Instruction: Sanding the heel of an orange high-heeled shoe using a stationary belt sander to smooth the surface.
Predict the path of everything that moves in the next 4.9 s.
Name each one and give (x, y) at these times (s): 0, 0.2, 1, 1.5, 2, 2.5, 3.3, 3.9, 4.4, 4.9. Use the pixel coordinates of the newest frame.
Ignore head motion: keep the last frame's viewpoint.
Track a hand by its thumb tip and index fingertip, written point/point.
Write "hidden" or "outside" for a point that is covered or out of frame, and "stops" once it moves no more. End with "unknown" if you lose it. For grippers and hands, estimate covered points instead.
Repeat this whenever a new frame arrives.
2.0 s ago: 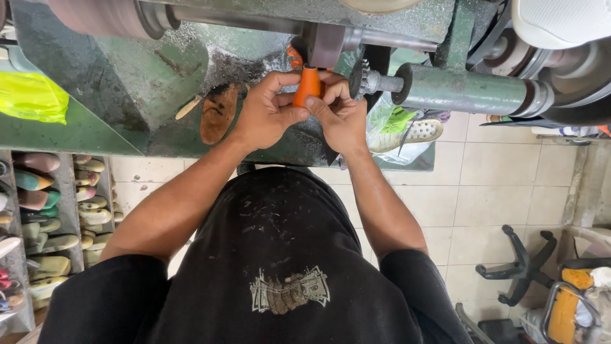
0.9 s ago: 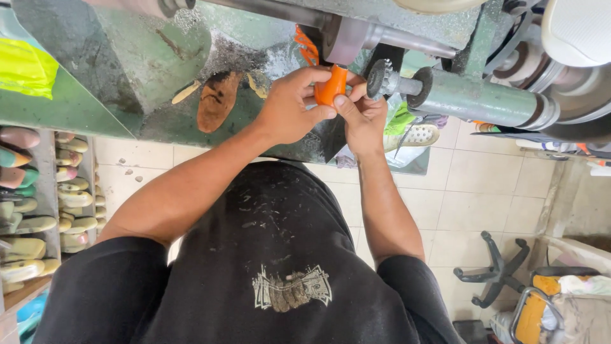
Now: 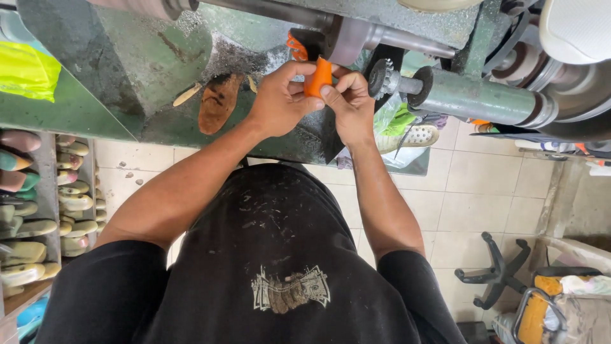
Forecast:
orange high-heeled shoe: (311, 65) (317, 67) (308, 67) (268, 72) (278, 65) (273, 63) (275, 65) (262, 70) (290, 66) (305, 66)
left hand: (322, 102)/(317, 70) (329, 103)/(327, 72) (319, 119)/(321, 78) (239, 74)/(220, 55) (252, 65)/(226, 45) (252, 61)/(219, 34) (254, 66)/(219, 39) (235, 71)/(205, 46) (307, 123)/(295, 83) (312, 105)/(313, 68)
right hand: (326, 87)/(339, 94) (333, 89)/(345, 94) (320, 92)/(337, 85) (333, 85)/(327, 68) (341, 80)/(337, 64) (338, 78)/(333, 63) (340, 78)/(336, 62) (329, 81)/(322, 65) (312, 106)/(326, 92) (319, 91)/(323, 76)

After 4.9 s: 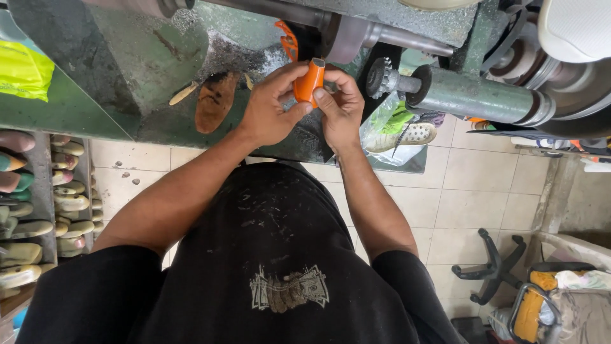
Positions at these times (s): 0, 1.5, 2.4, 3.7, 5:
orange high-heeled shoe: (304, 65) (306, 63) (341, 114) (357, 103) (353, 104)
left hand: (311, 104)/(312, 67) (317, 100)/(314, 61) (290, 96)/(304, 84) (311, 80)/(317, 75) (310, 79)/(316, 71)
right hand: (317, 90)/(322, 75) (322, 83)/(326, 69) (373, 133)/(389, 123) (388, 117)/(414, 121) (381, 122)/(410, 126)

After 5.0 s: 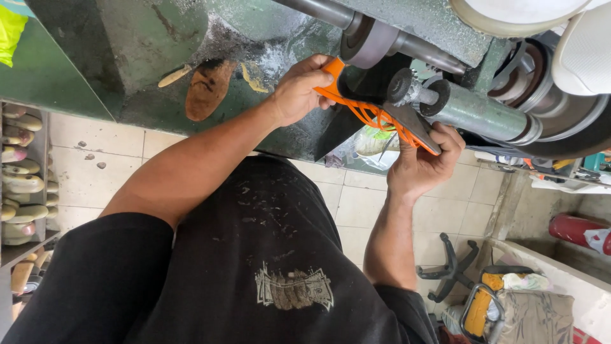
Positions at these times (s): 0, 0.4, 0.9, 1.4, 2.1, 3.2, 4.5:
orange high-heeled shoe: (374, 109) (373, 109) (368, 104) (374, 109) (334, 141) (570, 173) outside
left hand: (330, 80)/(337, 73) (328, 79)/(336, 71) (326, 75)/(332, 68) (332, 78)/(340, 70) (301, 111)/(317, 92) (365, 201)/(361, 180) (292, 232)/(299, 218)
right hand: (403, 129)/(430, 136) (401, 128)/(426, 136) (396, 124)/(420, 131) (398, 131)/(422, 139) (360, 180)/(386, 175) (570, 167)/(585, 173) outside

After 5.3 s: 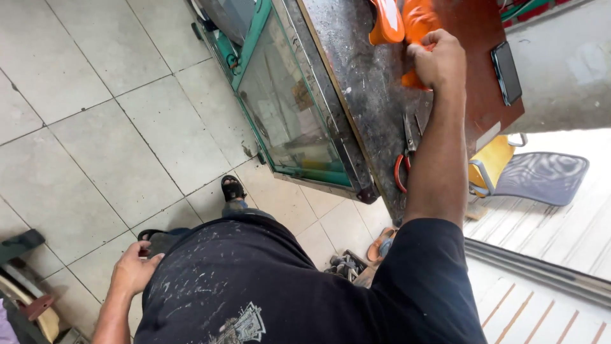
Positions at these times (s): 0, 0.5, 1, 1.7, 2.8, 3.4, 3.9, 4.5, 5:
orange high-heeled shoe: (420, 36) outside outside hidden hidden outside (349, 22) hidden hidden
left hand: (160, 255)/(148, 246) (136, 269)/(121, 263) outside outside outside (20, 316)/(11, 311) (149, 284)/(136, 284) outside outside
right hand: (419, 49)/(428, 40) (379, 19)/(401, 13) outside unknown

